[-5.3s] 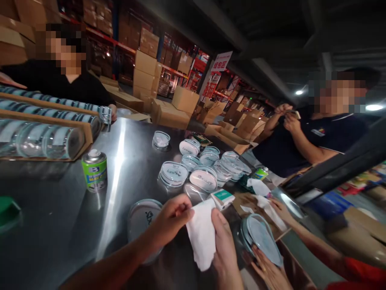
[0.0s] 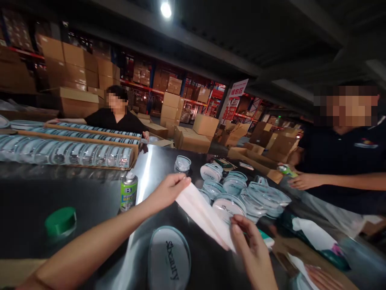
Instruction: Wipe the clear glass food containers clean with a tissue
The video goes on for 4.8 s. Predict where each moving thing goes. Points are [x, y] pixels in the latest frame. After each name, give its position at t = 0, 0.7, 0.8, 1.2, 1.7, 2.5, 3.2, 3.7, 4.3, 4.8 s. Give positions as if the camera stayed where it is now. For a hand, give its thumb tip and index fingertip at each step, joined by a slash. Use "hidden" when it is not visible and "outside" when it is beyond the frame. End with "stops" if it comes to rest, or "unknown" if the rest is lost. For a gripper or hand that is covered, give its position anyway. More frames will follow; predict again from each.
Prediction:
white tissue: [204, 214] [198, 208] [197, 209] [195, 208] [199, 220] [212, 232] [203, 232] [200, 245] [214, 244] [215, 250]
left hand: [193, 178]/[181, 189] [215, 180]/[198, 186] [213, 178]/[199, 186] [213, 179]/[202, 188] [213, 179]/[202, 187] [207, 205]/[198, 211] [187, 199]/[182, 192] [184, 207]/[183, 207] [187, 213]/[194, 205] [195, 198]/[193, 209]
right hand: [234, 224]/[232, 219] [210, 217]/[207, 217] [210, 216]/[207, 217] [202, 217]/[200, 210] [207, 219]/[201, 220] [234, 225]/[231, 226] [238, 235]/[236, 231] [226, 241]/[222, 236] [242, 255]/[246, 243] [248, 243]/[248, 243]

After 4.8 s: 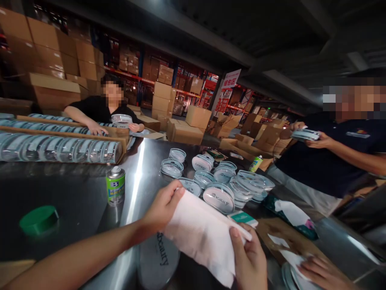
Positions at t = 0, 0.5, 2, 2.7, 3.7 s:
white tissue: [202, 235] [205, 230] [206, 218] [190, 227] [202, 245]
left hand: [183, 188]/[182, 198] [184, 187]/[184, 181] [183, 200]/[188, 206] [186, 202]/[185, 207] [200, 228]/[195, 237]
right hand: [233, 226]/[234, 226] [237, 220]/[248, 212] [228, 230]/[225, 230] [199, 238]/[196, 252] [204, 233]/[199, 235]

